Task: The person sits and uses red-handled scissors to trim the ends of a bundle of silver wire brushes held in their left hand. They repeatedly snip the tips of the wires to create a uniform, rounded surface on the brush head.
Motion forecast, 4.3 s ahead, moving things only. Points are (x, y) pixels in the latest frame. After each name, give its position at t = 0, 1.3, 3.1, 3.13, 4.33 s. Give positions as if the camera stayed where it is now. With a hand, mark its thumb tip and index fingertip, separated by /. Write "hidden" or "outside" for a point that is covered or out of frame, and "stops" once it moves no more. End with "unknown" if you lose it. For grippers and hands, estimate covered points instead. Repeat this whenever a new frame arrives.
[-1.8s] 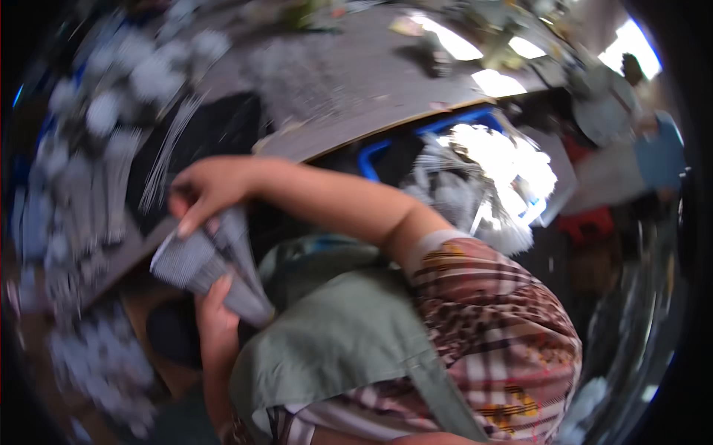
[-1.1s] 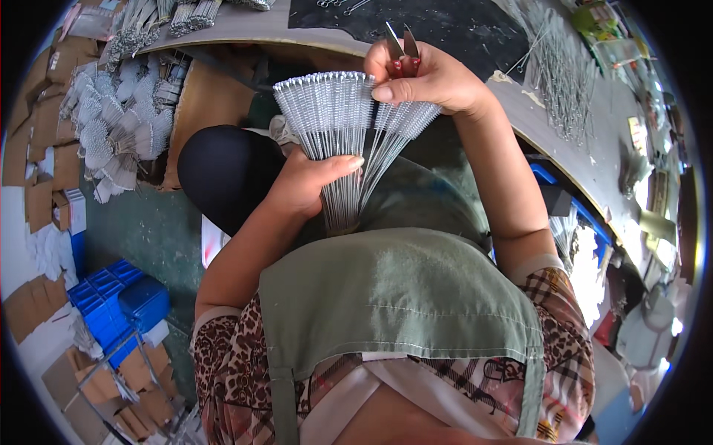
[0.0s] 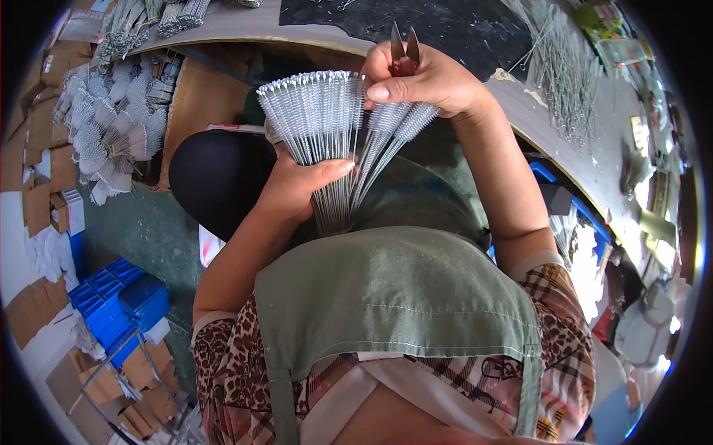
red-handled scissors: (404, 53) hidden (379, 49) (376, 49) (378, 42)
left hand: (344, 162)/(346, 140) (352, 163)/(349, 132) (341, 161)/(344, 138) (341, 161)/(344, 138) (338, 143)/(346, 128)
right hand: (372, 98)/(368, 82) (365, 12)/(370, 42) (352, 91)/(355, 82) (356, 94)/(354, 83) (353, 91)/(363, 76)

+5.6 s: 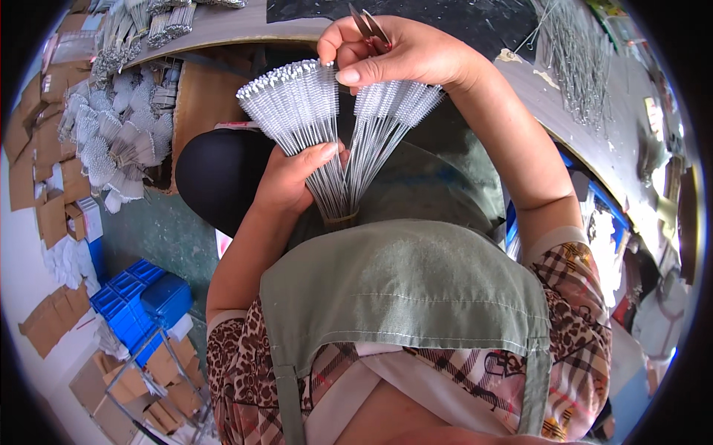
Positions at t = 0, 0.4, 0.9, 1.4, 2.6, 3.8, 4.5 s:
red-handled scissors: (372, 31) (383, 21) (393, 43) (386, 36) (401, 39) (390, 29) (354, 29)
left hand: (326, 144)/(336, 129) (321, 145)/(331, 123) (341, 156)/(342, 137) (337, 158)/(341, 130) (337, 154)/(338, 138) (340, 151)/(343, 138) (349, 154)/(348, 137)
right hand: (341, 85)/(326, 64) (358, 71)/(356, 55) (369, 98)/(365, 93) (362, 87)/(345, 68) (372, 92)/(369, 83) (352, 50)/(357, 62) (333, 86)/(338, 68)

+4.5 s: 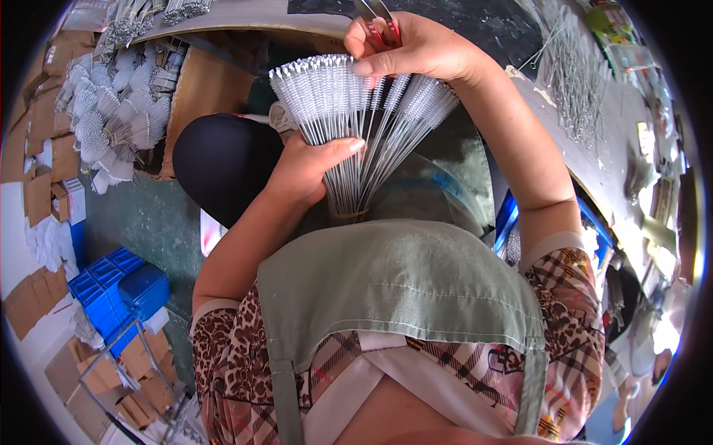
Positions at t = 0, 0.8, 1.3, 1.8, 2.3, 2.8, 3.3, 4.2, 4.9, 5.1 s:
bundle of silver wire brushes: (354, 125) (355, 126) (356, 128) (352, 128) (351, 127) (351, 129) (348, 127) (378, 130) (360, 145) (362, 142)
red-handled scissors: (382, 23) (379, 29) (371, 29) (367, 35) (371, 38) (375, 39) (381, 51) hidden (392, 37) (400, 40)
left hand: (356, 143)/(356, 127) (351, 142)/(352, 127) (343, 145)/(351, 131) (343, 143)/(350, 130) (341, 143)/(345, 128) (342, 143)/(348, 127) (329, 161)/(333, 145) (330, 131)/(371, 109) (356, 157)/(365, 131) (356, 156)/(366, 141)
right hand: (355, 73)/(360, 58) (361, 73)/(365, 65) (353, 78)/(359, 63) (355, 82)/(363, 71) (359, 76)/(361, 67) (360, 78)/(356, 72) (355, 86)/(339, 66) (377, 82)/(383, 66) (360, 90)/(369, 79) (372, 91)/(375, 77)

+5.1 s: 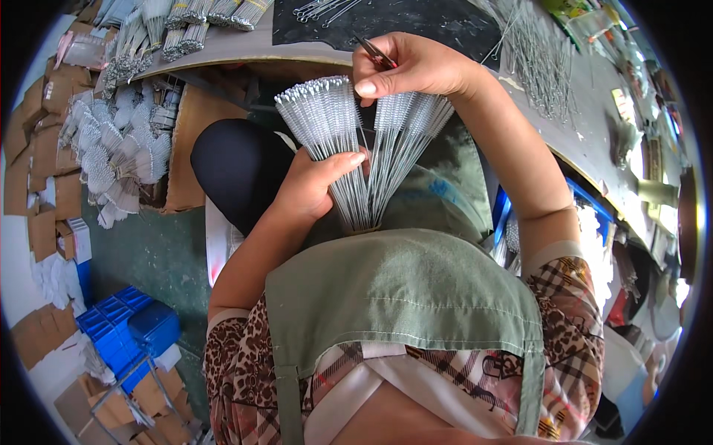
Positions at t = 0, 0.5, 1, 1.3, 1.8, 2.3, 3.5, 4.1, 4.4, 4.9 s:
bundle of silver wire brushes: (359, 142) (366, 144) (359, 137) (355, 130) (356, 120) (361, 125) (361, 130) (352, 130) stops
red-handled scissors: (377, 52) (383, 56) (391, 54) (369, 46) (374, 45) (378, 50) (378, 49) (361, 48) (368, 49) (366, 54)
left hand: (355, 157)/(362, 145) (358, 155)/(365, 141) (370, 156)/(374, 132) (363, 145)/(352, 115) (363, 142)/(349, 112) (368, 145)/(355, 114) (365, 147)/(356, 118) (361, 147)/(345, 123) stops
right hand: (360, 96)/(362, 86) (372, 103)/(362, 87) (374, 95)/(369, 82) (353, 84)/(359, 61) (363, 78)/(364, 66) (371, 79)/(382, 66) (354, 93)/(352, 69) (345, 96)/(340, 73) (355, 96)/(344, 76) (355, 95)/(338, 73)

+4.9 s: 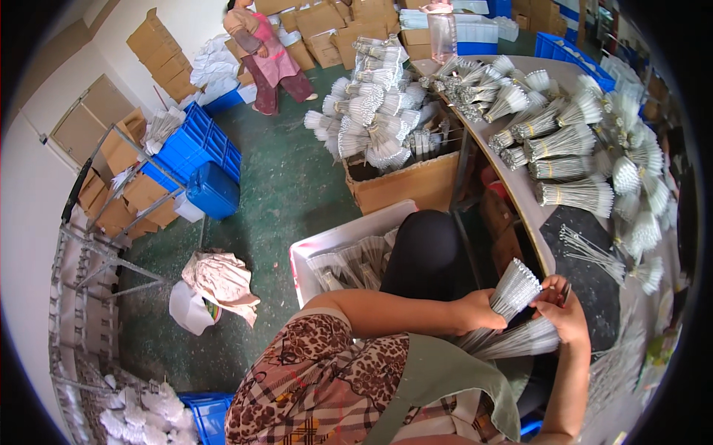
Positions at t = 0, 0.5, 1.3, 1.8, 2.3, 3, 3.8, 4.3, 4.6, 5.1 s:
red-handled scissors: (564, 293) (562, 291) (562, 294) (558, 291) (559, 290) (560, 282) (552, 280) (556, 280) (557, 282) (559, 288)
left hand: (504, 325)/(512, 309) (504, 326)/(513, 310) (503, 324)/(512, 309) (495, 319)/(500, 315) (495, 320)/(501, 314) (494, 323)/(499, 320) (498, 322)/(503, 318) (497, 319)/(502, 309) (498, 321)/(505, 307) (498, 321)/(505, 315)
right hand: (539, 304)/(545, 285) (538, 303)/(544, 286) (538, 306)/(541, 291) (533, 302)/(536, 294) (537, 300)/(536, 297) (533, 293)/(536, 293) stops

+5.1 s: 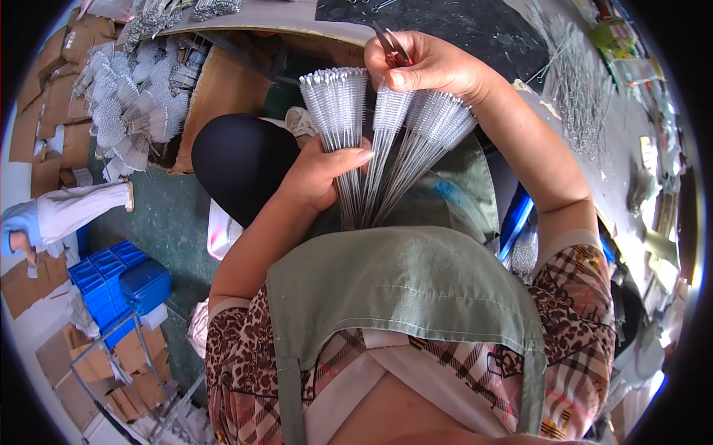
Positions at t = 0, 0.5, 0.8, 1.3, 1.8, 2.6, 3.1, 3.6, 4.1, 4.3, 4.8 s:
bundle of silver wire brushes: (377, 138) (373, 138) (373, 138) (374, 137) (369, 137) (354, 138) (357, 137) (365, 135) (377, 132) (372, 132) (371, 128)
red-handled scissors: (393, 49) (392, 42) (402, 45) (394, 41) (398, 45) (368, 29) (380, 34) (398, 50) outside outside (371, 8)
single silver wire brush: hidden hidden hidden hidden hidden hidden hidden hidden (438, 12) outside hidden
left hand: (362, 152)/(370, 133) (361, 149)/(366, 139) (366, 148)/(363, 141) (358, 153)/(362, 131) (361, 149)/(363, 125) (333, 143)/(341, 130) (336, 139)/(343, 130) (346, 139)/(354, 129) (361, 140)/(369, 130) (362, 143)/(368, 129) (367, 140)/(370, 121)
right hand: (380, 90)/(368, 76) (376, 93)/(364, 74) (380, 88)/(377, 82) (371, 91)/(371, 80) (375, 95)/(368, 84) (347, 81)/(343, 71) (353, 81)/(351, 74) (375, 94)/(374, 90) outside outside (351, 33)/(373, 38)

